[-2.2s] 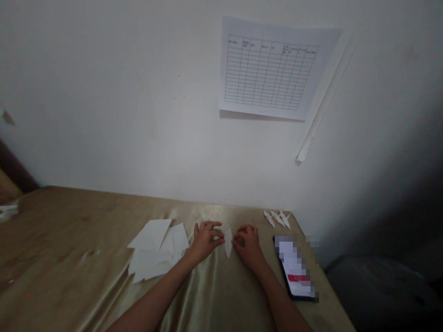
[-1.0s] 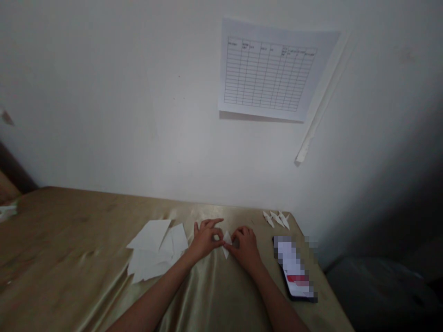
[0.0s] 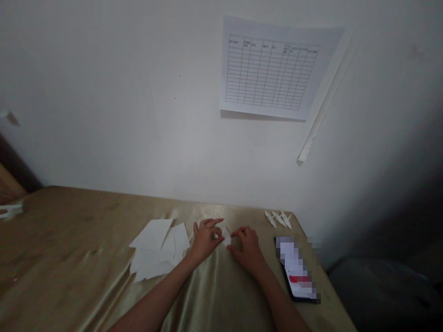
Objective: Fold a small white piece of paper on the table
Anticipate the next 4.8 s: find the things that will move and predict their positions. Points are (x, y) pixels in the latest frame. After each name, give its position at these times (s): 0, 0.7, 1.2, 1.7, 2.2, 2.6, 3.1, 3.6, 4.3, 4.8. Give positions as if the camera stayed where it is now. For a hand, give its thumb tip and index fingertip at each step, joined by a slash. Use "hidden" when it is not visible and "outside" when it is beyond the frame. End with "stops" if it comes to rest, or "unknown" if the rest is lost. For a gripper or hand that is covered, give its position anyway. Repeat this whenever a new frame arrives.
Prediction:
left hand: (221, 238)/(221, 240) (228, 246)/(234, 235) (227, 244)/(232, 233) (228, 243)/(232, 232) (229, 244)/(231, 231) (229, 243)/(229, 228) (229, 243)/(224, 221) (224, 242)/(230, 227) stops

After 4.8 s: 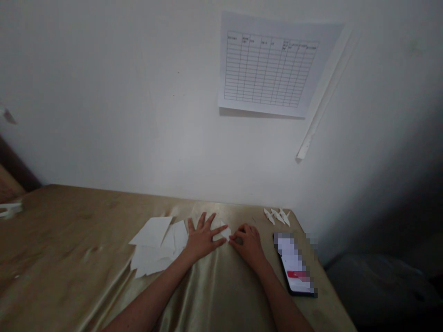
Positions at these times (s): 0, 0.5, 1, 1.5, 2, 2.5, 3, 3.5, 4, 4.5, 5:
left hand: (225, 241)/(227, 226) (224, 235)/(222, 218) (224, 241)/(231, 230) (226, 242)/(229, 225) (226, 236)/(224, 220) (219, 236)/(221, 230) (223, 237)/(227, 230) (224, 237)/(229, 232) (226, 237)/(228, 236) stops

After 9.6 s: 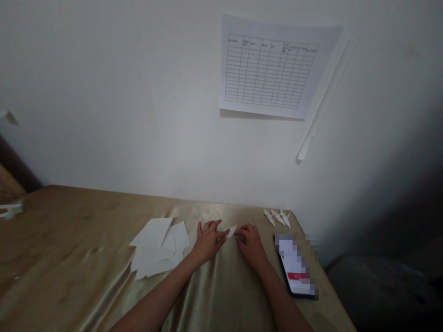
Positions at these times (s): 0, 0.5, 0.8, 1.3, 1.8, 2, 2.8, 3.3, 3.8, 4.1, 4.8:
right hand: (240, 238)/(233, 235) (234, 239)/(228, 233) (231, 240)/(228, 236) (230, 236)/(228, 236) (230, 234)/(230, 234) (231, 234)/(231, 235) (232, 234)/(232, 236) (233, 235)/(231, 233) (237, 238)/(231, 233) (231, 235)/(232, 233) (237, 237)/(233, 234)

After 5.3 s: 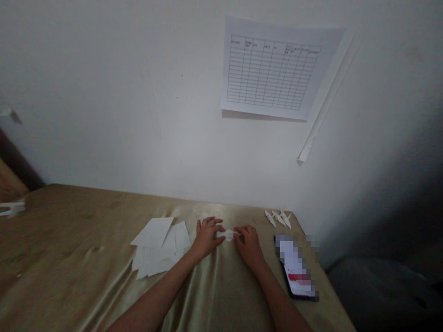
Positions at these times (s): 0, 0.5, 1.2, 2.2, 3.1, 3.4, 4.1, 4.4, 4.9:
right hand: (236, 235)/(233, 229) (235, 235)/(232, 233) (234, 239)/(231, 239) (234, 239)/(233, 239) (234, 237)/(234, 239) (234, 237)/(234, 239) (234, 237)/(233, 240) (233, 238)/(234, 239) (236, 240)/(232, 234)

